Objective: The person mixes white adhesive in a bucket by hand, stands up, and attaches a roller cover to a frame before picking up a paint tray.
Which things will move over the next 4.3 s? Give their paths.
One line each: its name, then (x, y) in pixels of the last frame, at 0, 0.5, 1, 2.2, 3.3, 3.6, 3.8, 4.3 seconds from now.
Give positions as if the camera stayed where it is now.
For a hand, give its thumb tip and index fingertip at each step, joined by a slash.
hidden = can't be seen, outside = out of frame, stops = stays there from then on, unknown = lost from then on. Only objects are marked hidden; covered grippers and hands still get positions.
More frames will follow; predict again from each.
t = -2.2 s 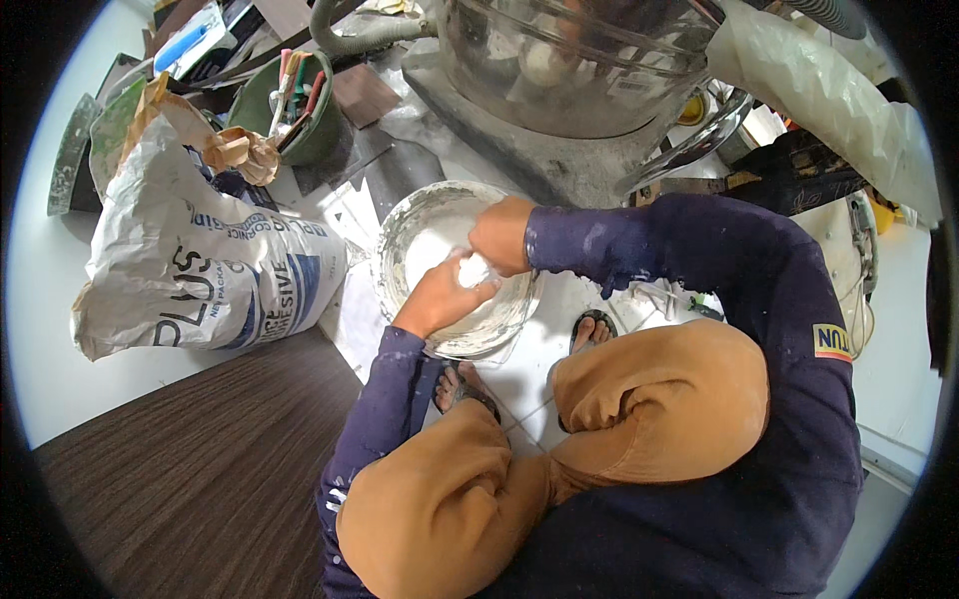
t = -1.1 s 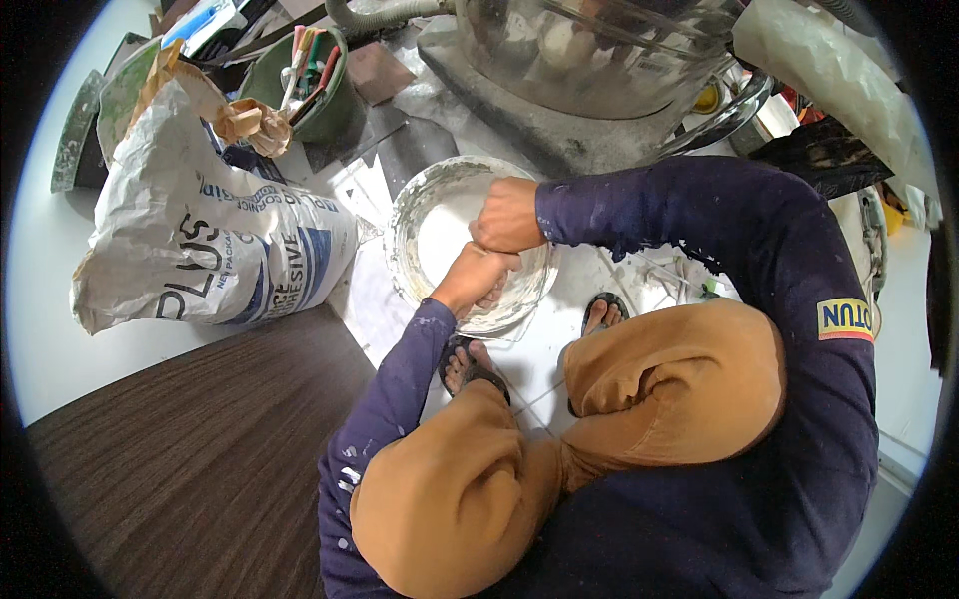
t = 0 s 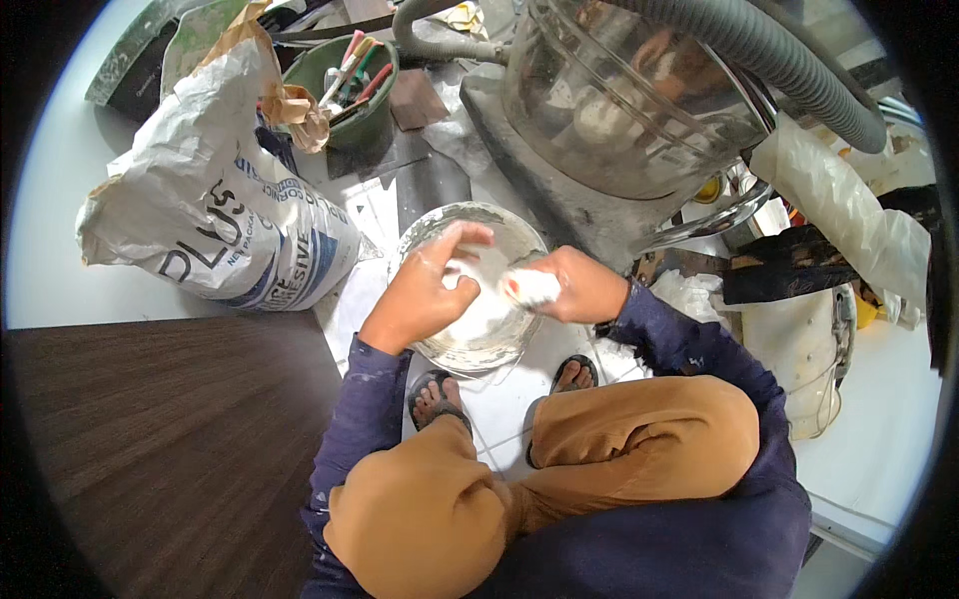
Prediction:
white mini roller cover: (530, 286) (514, 298) (498, 293) (517, 296) (525, 262) (525, 266) (505, 256) (531, 275)
left hand: (483, 274)/(496, 243) (506, 298)/(500, 290) (515, 310)/(500, 316) (508, 305)/(502, 288) (484, 305)/(484, 247) (534, 286)/(544, 260) (527, 274)/(529, 246) (531, 282)/(550, 255)
right hand: (525, 311)/(538, 299) (514, 324)/(528, 327) (515, 291)/(521, 280) (520, 320)/(531, 316) (511, 309)/(521, 306) (509, 312)/(501, 306) (543, 303)/(534, 272) (551, 280)/(542, 228)

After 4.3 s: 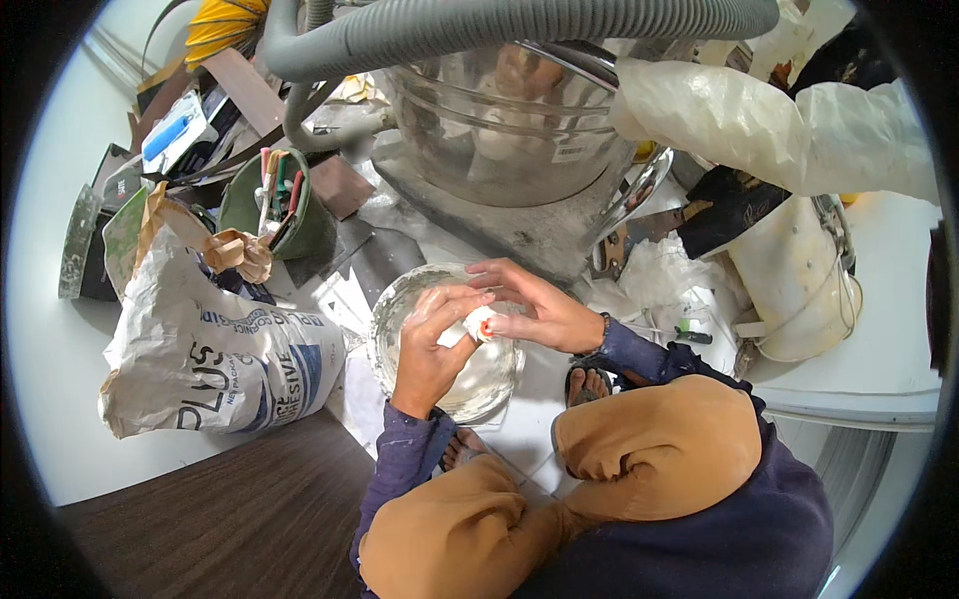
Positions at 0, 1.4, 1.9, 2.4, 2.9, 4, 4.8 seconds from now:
white mini roller cover: (478, 323) (407, 331) (463, 333) (462, 341) (459, 344) (579, 330) (696, 406)
long thin mini roller frame: (653, 328) (653, 328) (653, 328) (653, 328) (653, 328) (653, 328) (611, 389)
left hand: (484, 328)/(488, 298) (422, 308)/(426, 343) (460, 307)/(470, 312) (462, 356)/(453, 335) (488, 356)/(475, 362) (396, 415)/(422, 427) (564, 470)/(547, 456)
right hand: (493, 323)/(474, 275) (542, 288)/(532, 279) (467, 351)/(457, 302) (476, 366)/(477, 356) (463, 336)/(463, 325) (583, 345)/(576, 318) (703, 420)/(692, 396)

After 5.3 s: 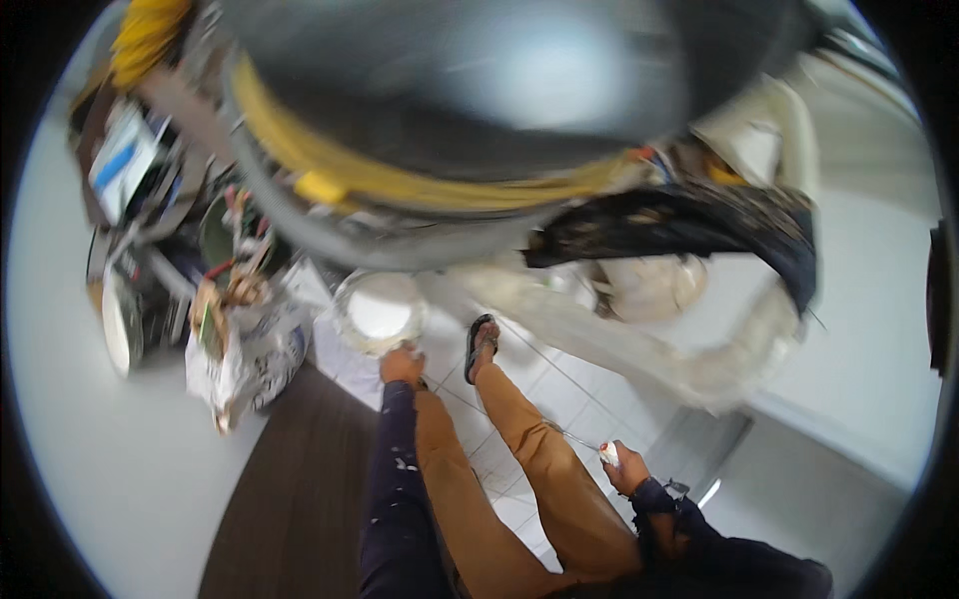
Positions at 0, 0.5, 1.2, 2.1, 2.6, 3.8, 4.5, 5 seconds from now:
white mini roller cover: (610, 454) (636, 457) (647, 476) (706, 428) (778, 564) hidden hidden hidden
paint-crusted bucket: (379, 310) (427, 353) (574, 305) (581, 306) (581, 306) hidden hidden hidden
long thin mini roller frame: (577, 439) (618, 442) (634, 453) (679, 429) outside hidden hidden hidden
left hand: (427, 353)/(413, 346) (431, 353)/(417, 350) (569, 344)/(560, 333) (677, 398)/(666, 380) unknown
right hand: (606, 461)/(608, 449) (633, 469)/(637, 458) (645, 480)/(645, 474) (703, 435)/(706, 421) (762, 596)/(752, 590) unknown

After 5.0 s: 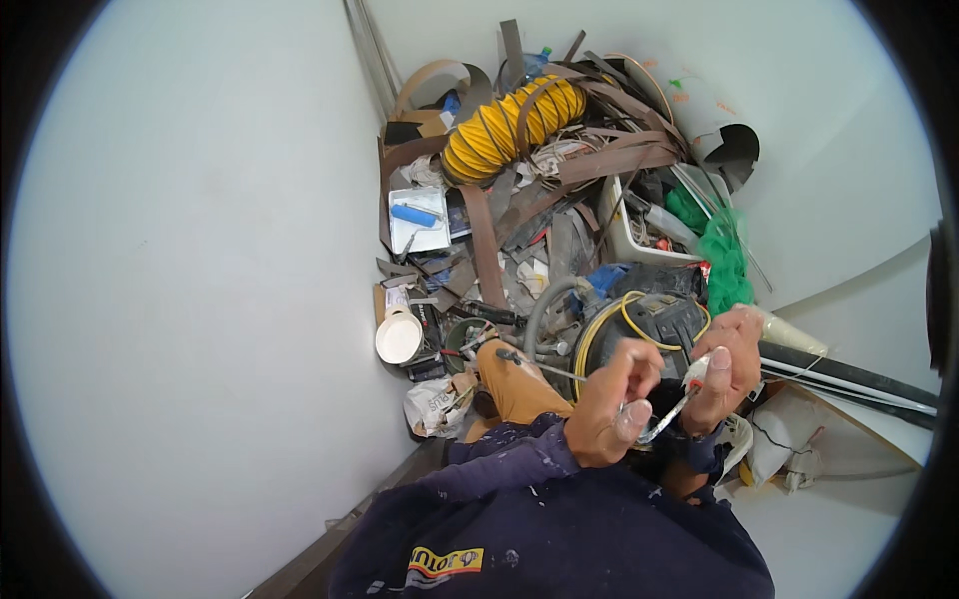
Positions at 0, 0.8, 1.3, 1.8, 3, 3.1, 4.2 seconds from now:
white mini roller cover: (698, 373) (361, 264) (424, 128) (471, 118) hidden hidden (454, 139)
long thin mini roller frame: (563, 373) hidden hidden (496, 225) (552, 209) (562, 196) (491, 218)
blue fluffy roller cover: (414, 216) (414, 216) (414, 216) (414, 216) (407, 222) (407, 220) (407, 176)
wire cage roller frame: (415, 228) (415, 228) (415, 228) (415, 228) (423, 219) (423, 217) (417, 186)
left hand: (643, 400)/(653, 363) (328, 351)/(332, 307) (394, 133)/(401, 142) (444, 220)/(439, 223) (409, 217)/(403, 222) (408, 216)/(403, 221) (398, 171)/(406, 175)
right hand: (704, 350)/(700, 350) (340, 320)/(358, 310) (406, 121)/(409, 126) (465, 115)/(476, 119) (508, 111)/(514, 115) (506, 110)/(510, 114) (442, 200)/(434, 195)

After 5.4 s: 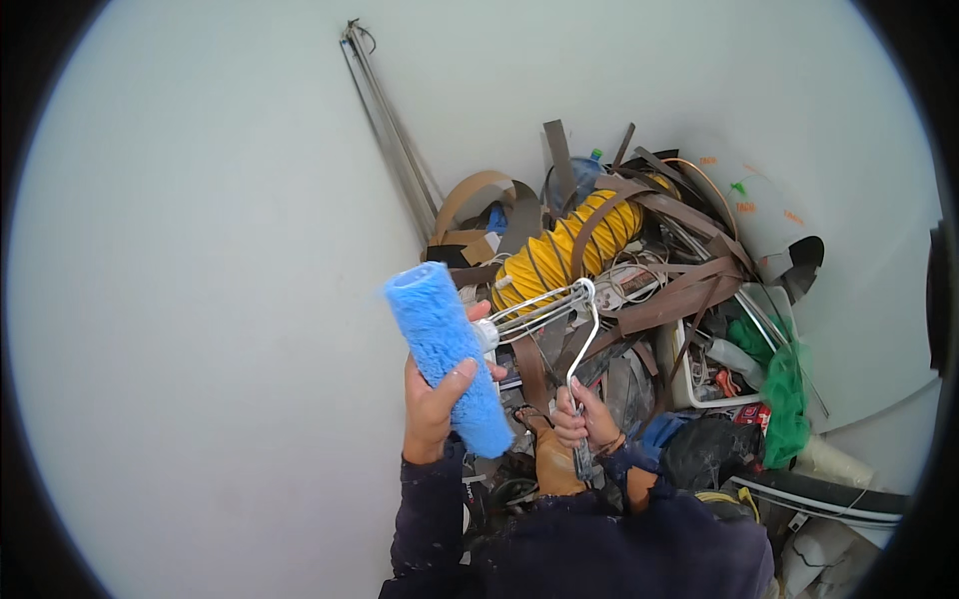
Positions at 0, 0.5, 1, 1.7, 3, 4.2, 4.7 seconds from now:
blue fluffy roller cover: (448, 359) (458, 429) (457, 375) (409, 370) (399, 372) (395, 372) (342, 421)
wire cage roller frame: (560, 307) (655, 289) (681, 358) (732, 283) (649, 339) (570, 488) (545, 538)
left hand: (467, 366)/(458, 310) (485, 409)/(451, 386) (465, 378)/(446, 345) (398, 353)/(399, 343) (343, 382)/(371, 351) (345, 345)/(373, 335) (280, 406)/(303, 365)
right hand: (577, 382)/(574, 415) (635, 373)/(618, 406) (674, 416)/(647, 436) (722, 377)/(689, 404) (628, 426)/(614, 451) (641, 519)/(629, 465) (641, 543)/(677, 468)

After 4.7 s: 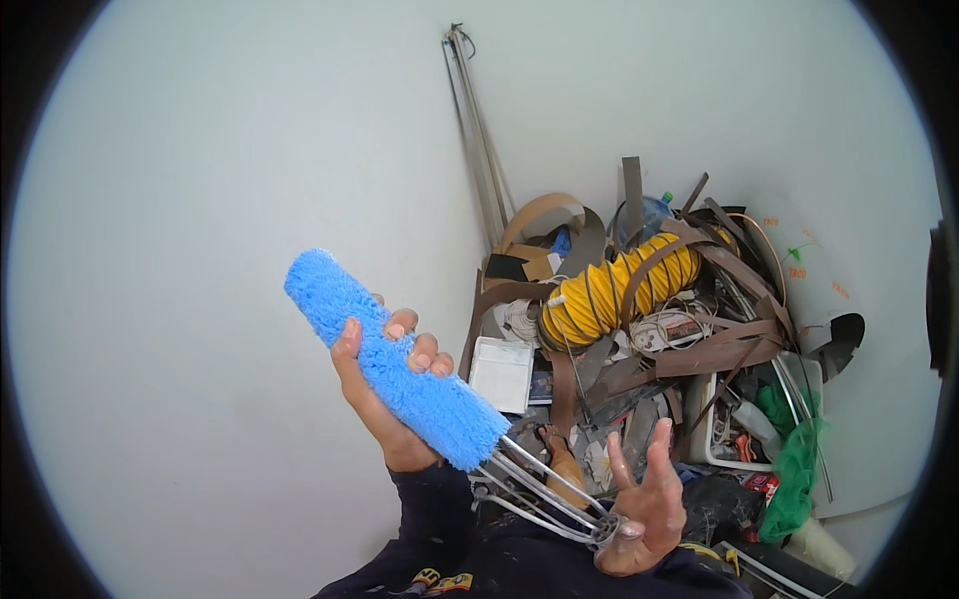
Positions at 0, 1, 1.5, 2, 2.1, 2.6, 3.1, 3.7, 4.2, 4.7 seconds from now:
blue fluffy roller cover: (396, 359) (503, 363) (500, 332) (562, 371) (587, 377) (638, 432) (628, 442) (609, 442) (604, 440) (603, 455)
wire cage roller frame: (547, 496) (556, 424) (582, 365) (609, 409) (627, 408) (648, 446) (637, 452) (617, 463) (605, 461) (599, 480)
white-coated paint tray: (501, 374) (501, 374) (501, 374) (501, 374) (501, 374) (501, 374) (502, 376) (497, 307) (557, 191) (560, 165)
left hand: (348, 329)/(376, 303) (479, 321)/(503, 333) (463, 314)/(483, 310) (525, 360)/(543, 362) (557, 389)/(570, 392) (499, 435)/(502, 439) (501, 394)/(495, 402) (496, 329)/(484, 331) (525, 223)/(531, 214) (548, 189)/(546, 187)
right hand: (629, 530)/(676, 461) (671, 377)/(613, 301) (518, 441)/(525, 418) (564, 457)/(566, 467) (593, 454)/(594, 464) (632, 474)/(633, 480) (631, 473)/(635, 477) (613, 476)/(617, 485) (592, 474)/(593, 487) (583, 495)/(585, 505)

